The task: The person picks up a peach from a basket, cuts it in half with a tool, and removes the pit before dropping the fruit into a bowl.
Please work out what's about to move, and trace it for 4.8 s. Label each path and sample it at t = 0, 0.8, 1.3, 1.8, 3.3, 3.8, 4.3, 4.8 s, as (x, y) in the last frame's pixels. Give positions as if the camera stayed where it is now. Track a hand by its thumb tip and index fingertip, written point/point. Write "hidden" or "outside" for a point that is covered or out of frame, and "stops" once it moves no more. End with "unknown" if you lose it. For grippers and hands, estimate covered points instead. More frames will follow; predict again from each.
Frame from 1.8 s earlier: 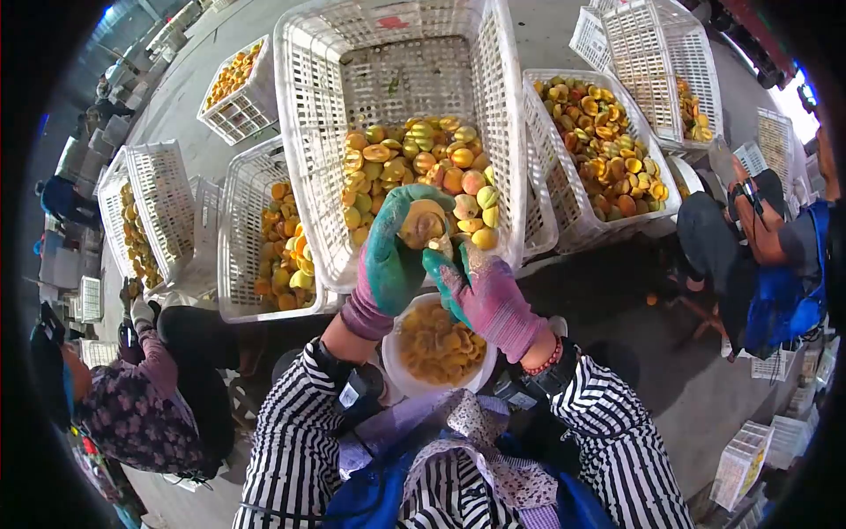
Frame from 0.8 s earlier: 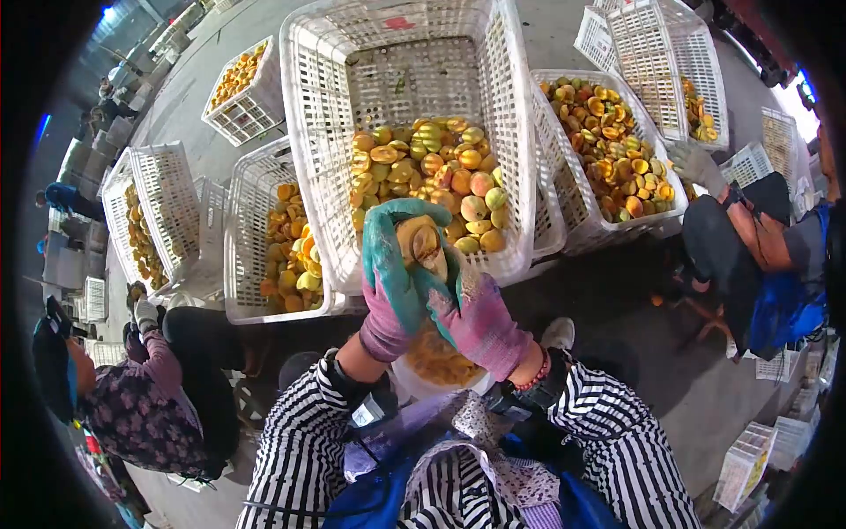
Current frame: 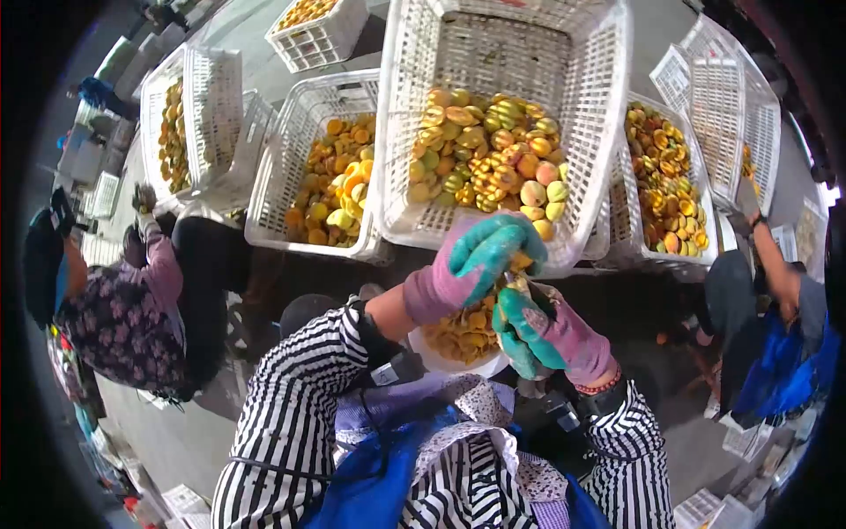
metal loop pitting tool: (518, 286) (496, 340) (529, 288) (556, 238) (507, 218) (501, 217) (490, 226) (489, 254)
peach half: (520, 262) (371, 169) hidden hidden hidden hidden hidden hidden
peach half: hidden hidden hidden (511, 193) (503, 196) (487, 195) (494, 198) (489, 232)
left hand: (515, 242)/(529, 254) (373, 189)/(365, 179) (454, 181)/(456, 171) (517, 199)/(521, 181) (484, 170)/(508, 166) (493, 191)/(493, 166) (492, 193)/(505, 177) (483, 204)/(506, 219)
right hand: (513, 311)/(495, 289) (491, 359)/(505, 345) (532, 316)/(536, 285) (548, 261)/(550, 259) (494, 242)/(510, 227) (490, 237)/(486, 236) (483, 251)/(475, 260) (488, 259)/(480, 296)

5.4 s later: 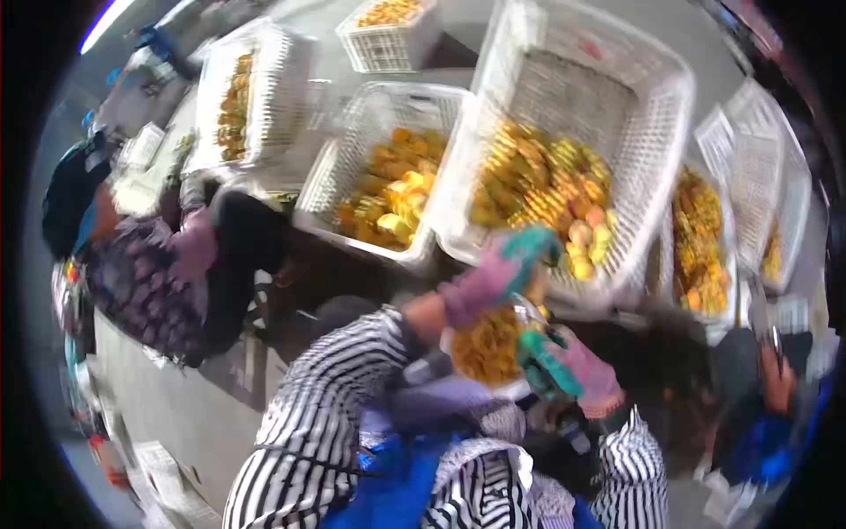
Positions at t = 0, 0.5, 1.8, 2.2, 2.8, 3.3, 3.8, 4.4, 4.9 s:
metal loop pitting tool: (531, 317) (555, 338) (571, 259) (552, 261) (565, 304) (544, 332) (543, 347) (660, 300) (625, 282)
peach half: hidden hidden (579, 231) (578, 236) (571, 285) (538, 290) hidden hidden hidden
left hand: (539, 260)/(548, 253) (522, 186)/(518, 167) (580, 204)/(589, 203) (578, 203)/(587, 223) (584, 250)/(576, 289) (549, 252)/(555, 279) (488, 187)/(484, 167) (573, 272)/(564, 251) (571, 215)/(582, 221)
right hand: (532, 341)/(525, 357) (551, 358)/(559, 342) (560, 275)/(566, 264) (545, 285)/(554, 272) (568, 321)/(544, 332) (545, 346)/(523, 355) (534, 359)/(546, 348) (651, 312)/(651, 307) (617, 297)/(622, 290)

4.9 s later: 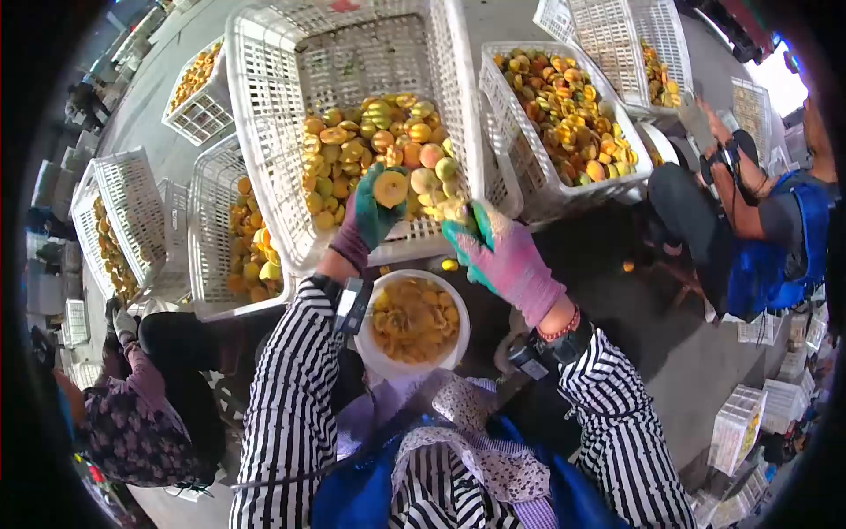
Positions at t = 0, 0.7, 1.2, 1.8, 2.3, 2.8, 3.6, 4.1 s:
metal loop pitting tool: (457, 213) (387, 233) (368, 312) (424, 310) (443, 241) (399, 226) (366, 297) (408, 322)
peach half: (390, 188) (364, 213) (369, 286) (304, 183) hidden hidden hidden hidden
peach half: hidden hidden hidden hidden hidden (379, 206) (364, 261) hidden
left hand: (384, 176)/(401, 173) (330, 181)/(379, 196) (358, 250)/(389, 274) (315, 177)/(306, 165) (382, 188)/(376, 181) (377, 193)/(382, 180) (341, 224)/(382, 248) (236, 234)/(234, 225)
right hand: (452, 234)/(461, 222) (380, 259)/(397, 238) (386, 317)/(365, 321) (414, 323)/(423, 292) (440, 268)/(453, 240) (392, 249)/(418, 224) (368, 291)/(381, 327) (414, 346)/(429, 325)

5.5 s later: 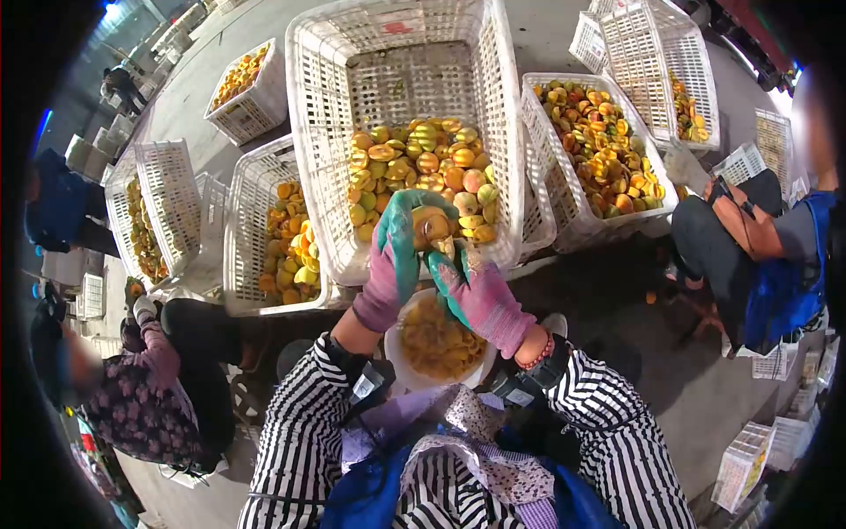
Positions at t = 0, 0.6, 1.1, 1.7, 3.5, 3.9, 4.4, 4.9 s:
metal loop pitting tool: (443, 245) (424, 284) (408, 319) (435, 350) (403, 226) (411, 239) (405, 246) (411, 270)
peach half: (431, 227) (400, 240) (403, 292) (291, 248) hidden hidden hidden hidden
peach half: hidden hidden hidden hidden (360, 208) (393, 224) (387, 227) (405, 245)
left hand: (402, 208)/(436, 202) (394, 246)/(407, 225) (385, 264)/(424, 267) (284, 236)/(290, 227) (344, 197)/(372, 191) (358, 195)/(409, 202) (364, 206)/(401, 205) (393, 218)/(408, 232)
right hand: (433, 267)/(445, 251) (426, 287)/(409, 293) (411, 315)/(425, 344) (435, 368)/(459, 350) (408, 253)/(415, 232) (408, 262)/(432, 241) (403, 269)/(409, 245) (406, 280)/(417, 302)

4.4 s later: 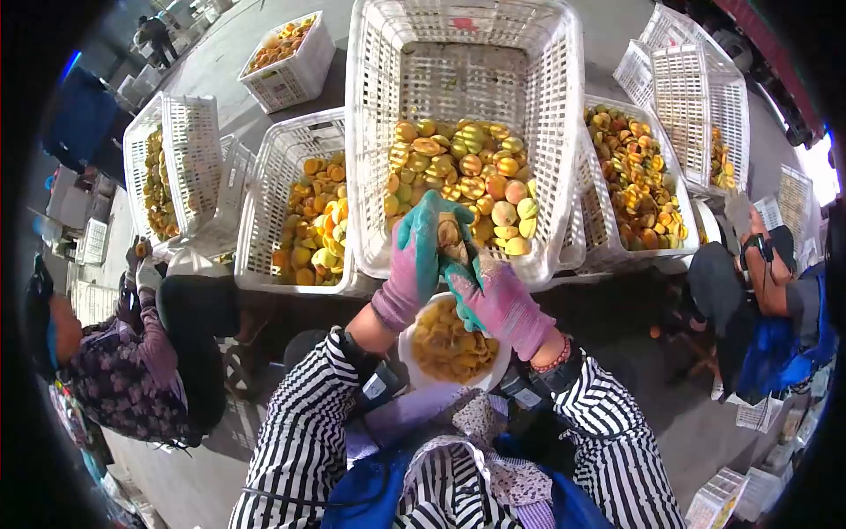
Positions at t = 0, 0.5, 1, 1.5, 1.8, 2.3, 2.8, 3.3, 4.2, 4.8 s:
metal loop pitting tool: (456, 253) (459, 278) (450, 327) (465, 342) (474, 345) (503, 303) (515, 267) (480, 255) (469, 297) (448, 342)
peach half: (448, 233) (462, 253) (455, 307) (298, 211) hidden hidden hidden hidden hidden hidden
peach half: hidden hidden hidden hidden hidden hidden (443, 188) (470, 235) (469, 274) (454, 317)
left hand: (431, 207)/(463, 212) (458, 225)/(465, 240) (471, 278)/(475, 303) (293, 196)/(289, 183) (378, 188)/(374, 172) (396, 187)/(395, 175) (431, 180)/(451, 174) (447, 197)/(487, 221) (471, 267)/(468, 260) (451, 274)/(472, 310)
right hand: (452, 276)/(459, 251) (454, 288)/(457, 310) (461, 323)/(464, 352) (469, 362)/(477, 338) (476, 368)/(489, 342) (507, 335)/(509, 298) (508, 295)/(520, 274) (474, 276)/(490, 257) (473, 331)/(455, 317) (456, 338)/(457, 370)

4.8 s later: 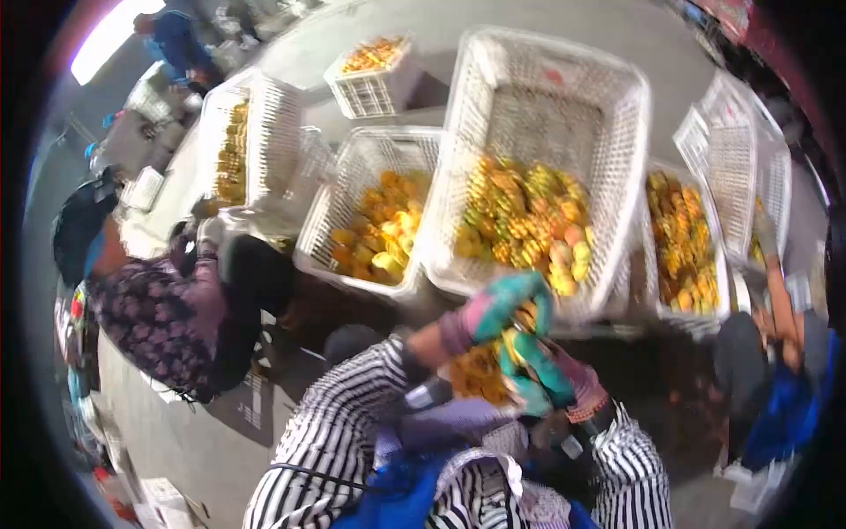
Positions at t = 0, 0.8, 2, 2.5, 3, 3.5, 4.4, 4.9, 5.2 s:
metal loop pitting tool: (513, 340) (526, 356) (551, 290) (534, 292) (528, 311) (510, 340) (569, 319) (618, 257) (590, 253)
peach half: hidden hidden (544, 273) (536, 272) (541, 289) (530, 316) hidden hidden hidden
peach half: hidden hidden hidden hidden hidden hidden hidden (592, 263) (563, 257)
left hand: (531, 279)/(538, 315) (478, 230)/(481, 226) (526, 243)/(552, 254) (520, 241)/(545, 257) (546, 252)/(549, 283) (540, 294)/(541, 307) (568, 265)/(571, 241) (588, 281)/(596, 240) (565, 256)/(568, 241)
right hand: (522, 336)/(514, 367) (522, 375)/(542, 373) (544, 306)/(554, 293) (525, 310)/(535, 303) (524, 334)/(509, 320) (521, 347)/(506, 369) (566, 336)/(573, 323) (599, 270)/(593, 265) (551, 276)/(575, 249)

